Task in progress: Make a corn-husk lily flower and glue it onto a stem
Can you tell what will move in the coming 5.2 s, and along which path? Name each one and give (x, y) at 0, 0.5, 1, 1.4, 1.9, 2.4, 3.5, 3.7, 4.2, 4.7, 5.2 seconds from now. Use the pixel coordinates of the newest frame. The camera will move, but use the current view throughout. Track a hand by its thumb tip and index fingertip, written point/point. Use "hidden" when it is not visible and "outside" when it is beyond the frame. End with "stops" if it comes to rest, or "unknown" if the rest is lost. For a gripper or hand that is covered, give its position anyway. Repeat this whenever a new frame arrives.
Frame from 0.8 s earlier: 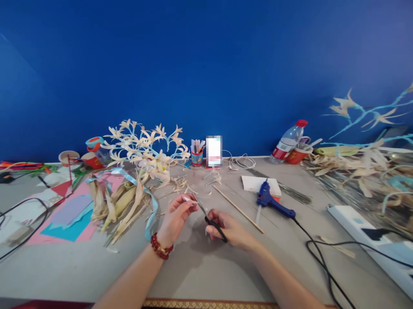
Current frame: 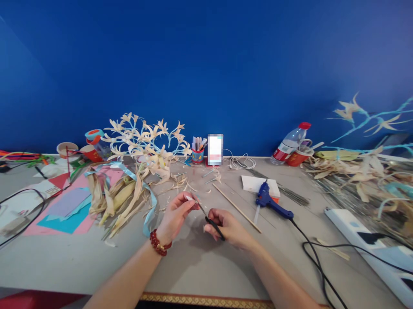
black-handled scissors: (208, 220) (212, 213) (209, 223) (209, 236) stops
thin corn-husk petal strip: (192, 198) (190, 198) (187, 196) (201, 206) (207, 210) (206, 213) (209, 213) (210, 210) (210, 211) (212, 210) (209, 212)
left hand: (194, 201)/(193, 202) (193, 200)/(192, 202) (192, 199)/(190, 199) (204, 208)/(202, 210) (208, 215)/(207, 208) (204, 215)/(205, 219) (206, 214)/(207, 220) (198, 211)/(199, 215) (198, 211)/(200, 217) (197, 211)/(200, 216) (199, 211)/(202, 212)
right hand: (203, 227)/(213, 225) (206, 219)/(217, 223) (211, 234)/(218, 227) (214, 222)/(207, 216) (216, 215)/(207, 212) (209, 216)/(209, 221) (212, 214)/(212, 220) (217, 213)/(217, 217) stops

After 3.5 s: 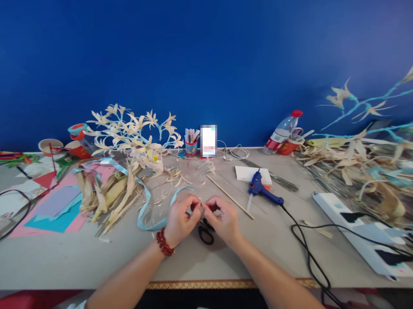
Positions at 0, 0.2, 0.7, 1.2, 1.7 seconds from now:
left hand: (199, 205)/(200, 210) (191, 202)/(193, 206) (191, 202)/(194, 208) (190, 203)/(193, 207) (192, 203)/(195, 204)

